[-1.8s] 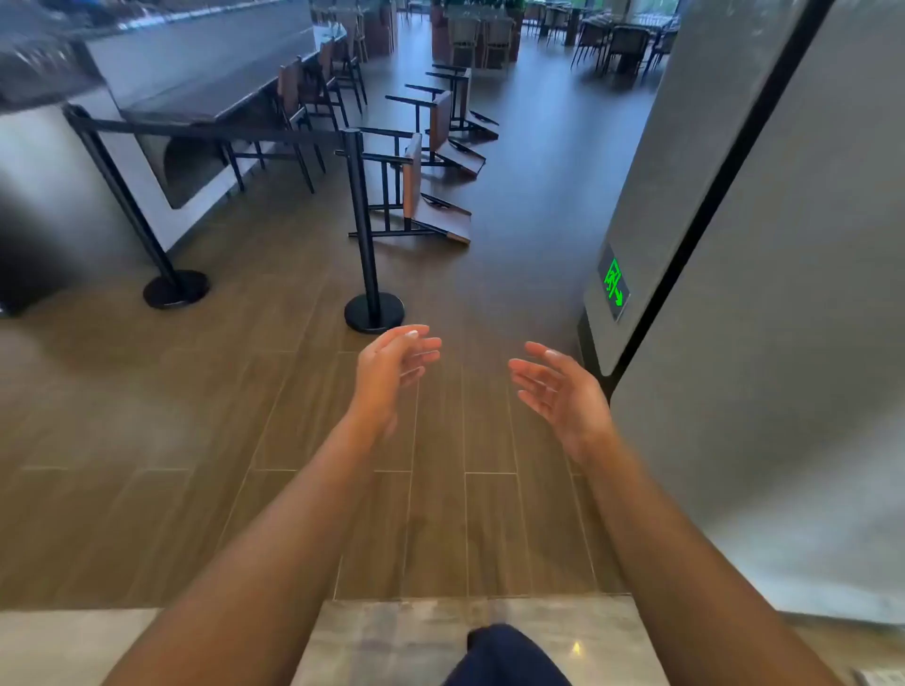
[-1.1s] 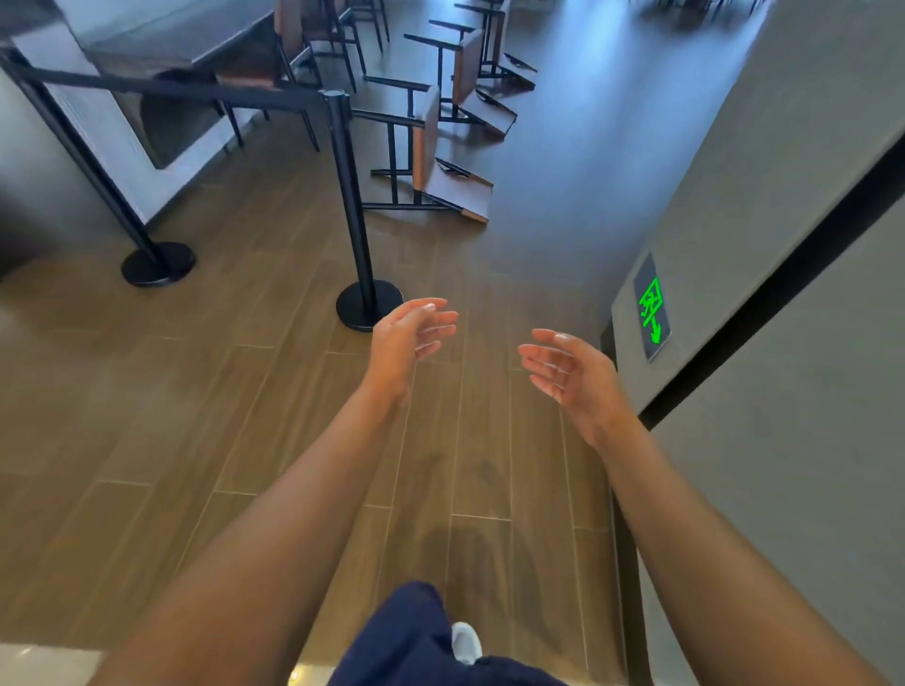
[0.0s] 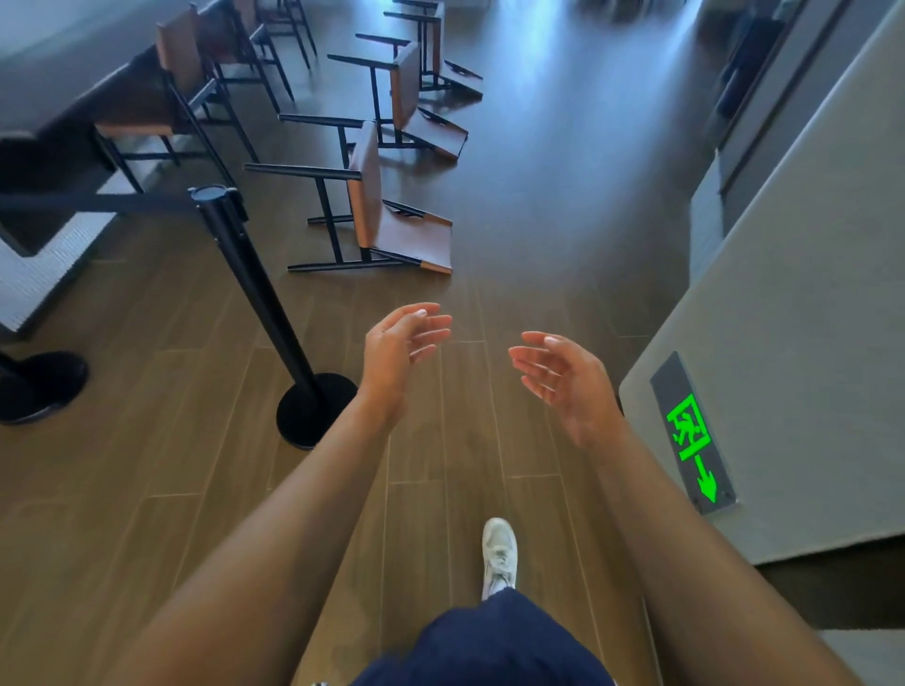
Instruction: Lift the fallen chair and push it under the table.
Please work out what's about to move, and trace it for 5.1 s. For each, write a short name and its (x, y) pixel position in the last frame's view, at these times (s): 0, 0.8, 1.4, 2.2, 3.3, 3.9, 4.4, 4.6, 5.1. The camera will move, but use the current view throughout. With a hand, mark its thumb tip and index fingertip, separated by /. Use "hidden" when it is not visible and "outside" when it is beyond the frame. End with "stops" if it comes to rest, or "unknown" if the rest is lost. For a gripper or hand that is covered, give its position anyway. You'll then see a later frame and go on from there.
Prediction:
left hand: (420, 315)/(441, 311) (499, 176)/(510, 172) (514, 111)/(525, 105) (542, 76)/(542, 66) (498, 50)/(497, 45) (489, 68)/(485, 63) (472, 82)/(468, 79) (465, 90)/(461, 89) (459, 152)/(455, 152)
right hand: (543, 341)/(520, 338) (587, 190)/(573, 190) (596, 111)/(585, 108) (596, 69)/(588, 64) (521, 39)/(514, 37) (498, 60)/(493, 64) (475, 79)/(472, 81) (467, 92)/(464, 94) (459, 156)/(457, 159)

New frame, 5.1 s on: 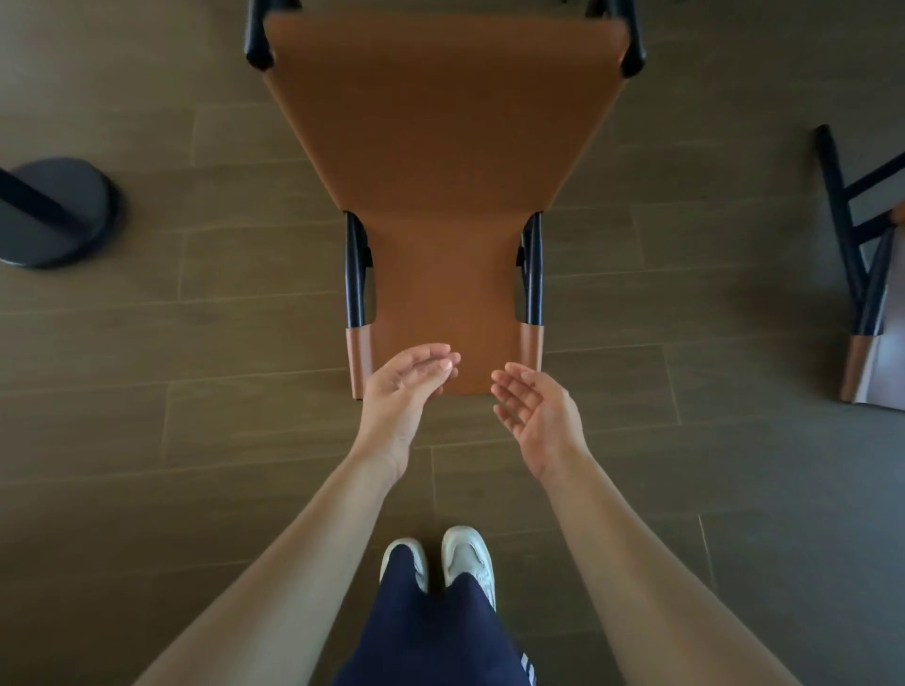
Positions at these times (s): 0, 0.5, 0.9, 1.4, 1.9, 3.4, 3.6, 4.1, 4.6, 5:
brown leather chair with black legs: (444, 191) (444, 191) (444, 191) (444, 191) (444, 231) outside outside outside outside outside
left hand: (448, 365)/(451, 350) (443, 360)/(445, 355) (455, 362)/(458, 356) (454, 371)/(456, 362) (449, 386)/(456, 375) (371, 138)/(411, 113) (364, 33)/outside outside outside outside
right hand: (518, 374)/(503, 367) (478, 376)/(470, 371) (477, 388)/(473, 388) (476, 384)/(477, 388) (473, 391)/(472, 388) (518, 101)/(509, 110) outside/(519, 1) outside outside outside

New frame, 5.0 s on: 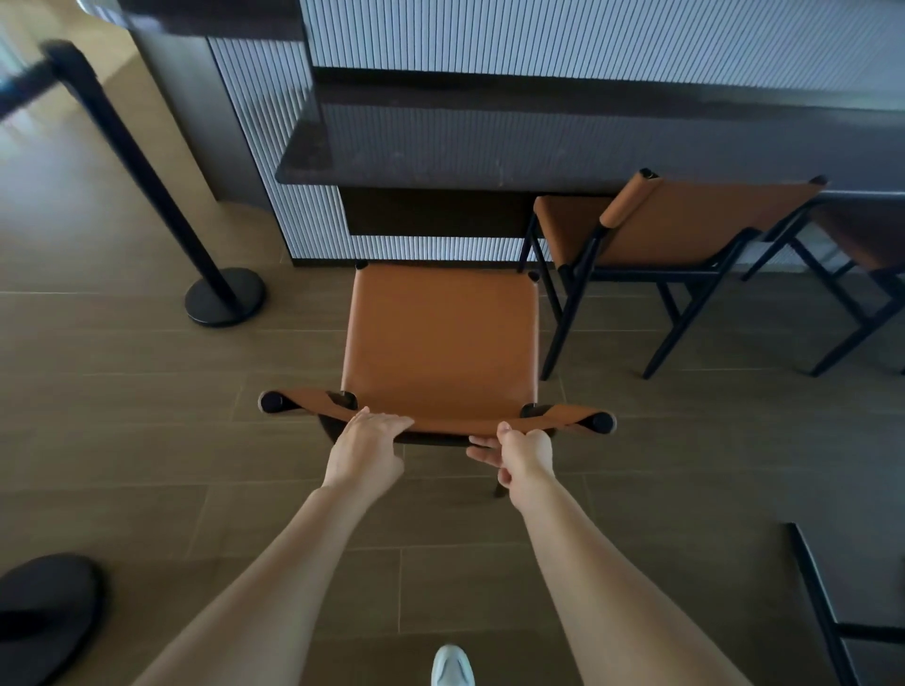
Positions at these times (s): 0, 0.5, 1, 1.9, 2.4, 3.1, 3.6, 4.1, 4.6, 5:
brown leather chair with black legs: (441, 371) (435, 316) (430, 298) (441, 295) (448, 286) (454, 261) (455, 235) (456, 211) (452, 189) (449, 183)
left hand: (378, 446)/(407, 401) (402, 347)/(414, 339) (405, 337)/(418, 335) (392, 321)/(389, 335) (392, 316)/(390, 329) (398, 266)/(395, 275) (405, 211)/(402, 224) (409, 165)/(413, 177) (409, 140)/(414, 150) (407, 141)/(412, 139)
right hand: (505, 429)/(500, 435) (504, 360)/(496, 360) (499, 350)/(495, 353) (498, 336)/(501, 342) (494, 324)/(496, 331) (504, 263)/(501, 262) (503, 209)/(504, 211) (503, 172)/(505, 174) (502, 142)/(508, 147) (502, 149)/(507, 153)

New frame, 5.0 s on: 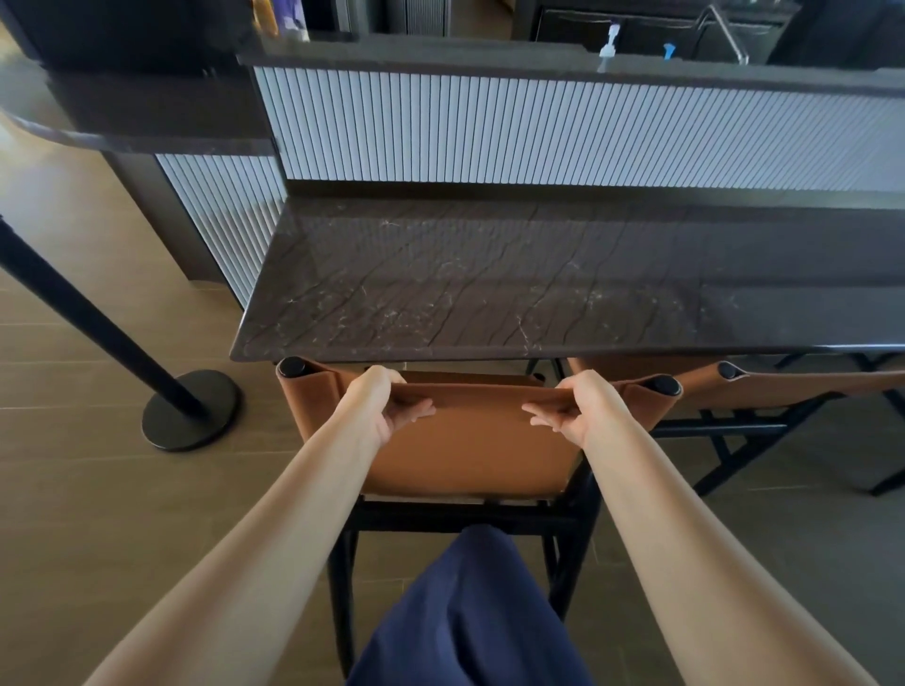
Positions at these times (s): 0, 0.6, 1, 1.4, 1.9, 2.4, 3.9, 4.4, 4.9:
brown leather chair with black legs: (470, 450) (464, 434) (460, 412) (462, 398) (455, 391) (466, 383) (466, 402) stops
left hand: (407, 392)/(414, 390) (397, 403)/(411, 405) (399, 394)/(411, 392) (409, 371)/(417, 367) (405, 367)/(406, 364) (415, 354)/(420, 351) (424, 399)/(427, 396) (416, 393)/(420, 390) (416, 403)/(417, 399)
right hand: (545, 394)/(550, 390) (547, 403)/(547, 394) (533, 390)/(538, 377) (529, 370)/(533, 357) (516, 370)/(517, 356) (523, 355)/(524, 339) (534, 397)/(535, 387) (523, 395)/(523, 388) (526, 401)/(526, 392)

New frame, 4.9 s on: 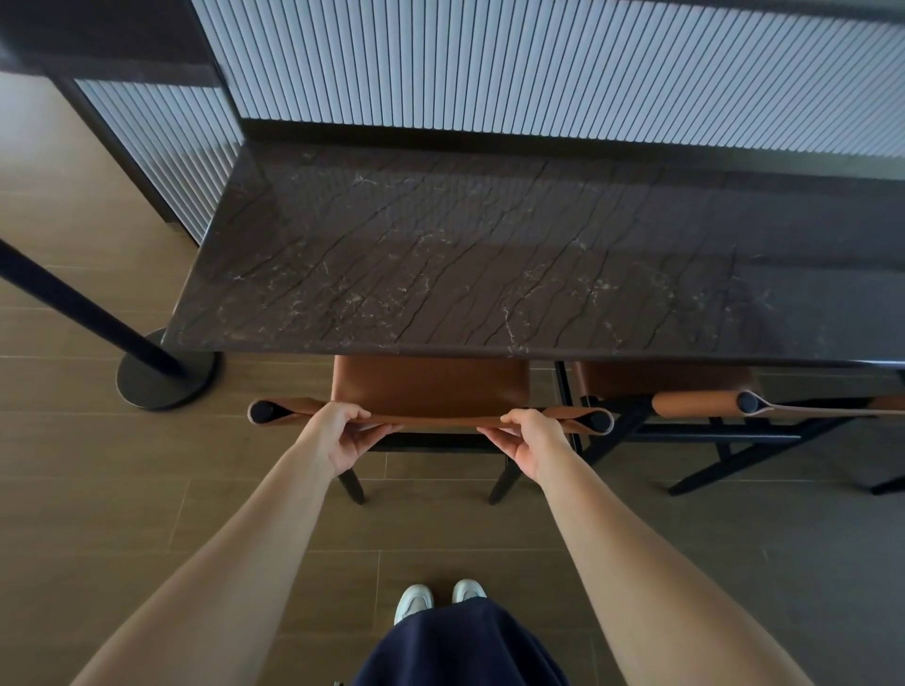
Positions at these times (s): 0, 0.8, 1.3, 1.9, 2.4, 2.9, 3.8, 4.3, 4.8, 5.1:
brown leather chair with black legs: (431, 406) (432, 412) (428, 414) (435, 426) (435, 426) (435, 426) (435, 426) hidden hidden hidden
left hand: (368, 423)/(373, 412) (370, 429)/(373, 421) (369, 426)/(376, 428) (502, 524)/(518, 523) outside outside unknown
right hand: (499, 425)/(502, 411) (500, 436)/(502, 432) (514, 447)/(502, 447) (644, 569)/(614, 548) outside outside unknown

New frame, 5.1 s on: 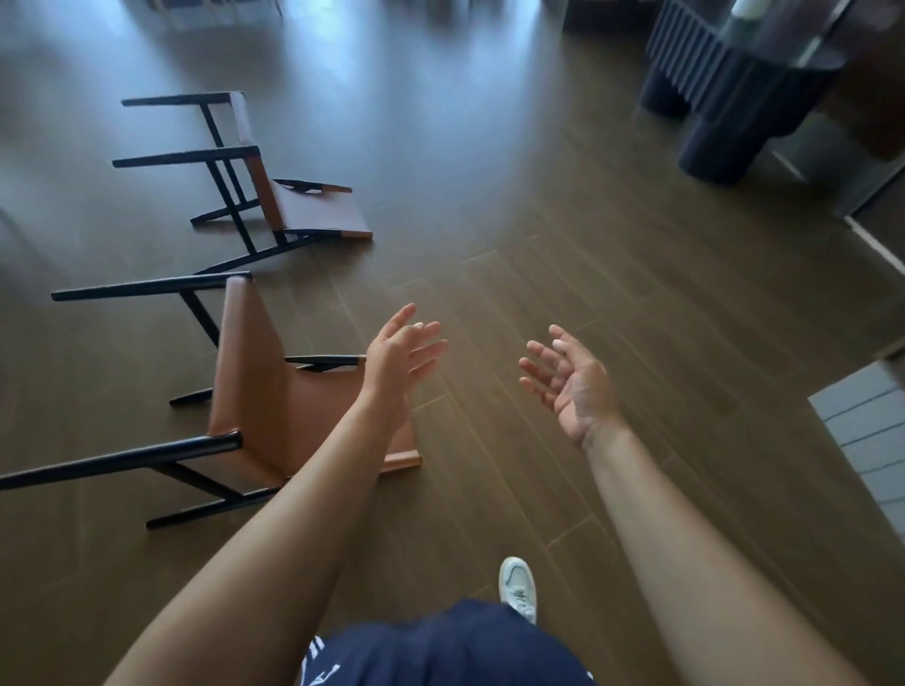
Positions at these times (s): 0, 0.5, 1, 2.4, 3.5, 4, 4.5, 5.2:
left hand: (421, 330)/(417, 306) (467, 268)/(455, 249) (420, 213)/(410, 201) (400, 229)/(384, 225) (389, 288)/(377, 286) (380, 345)/(370, 344) (378, 375)/(369, 374) (384, 392)/(378, 389)
right hand: (553, 343)/(547, 328) (574, 247)/(562, 237) (503, 185)/(490, 184) (419, 188)/(409, 194) (389, 268)/(384, 276) (392, 333)/(389, 339) (389, 369)/(387, 374) (404, 386)/(402, 392)

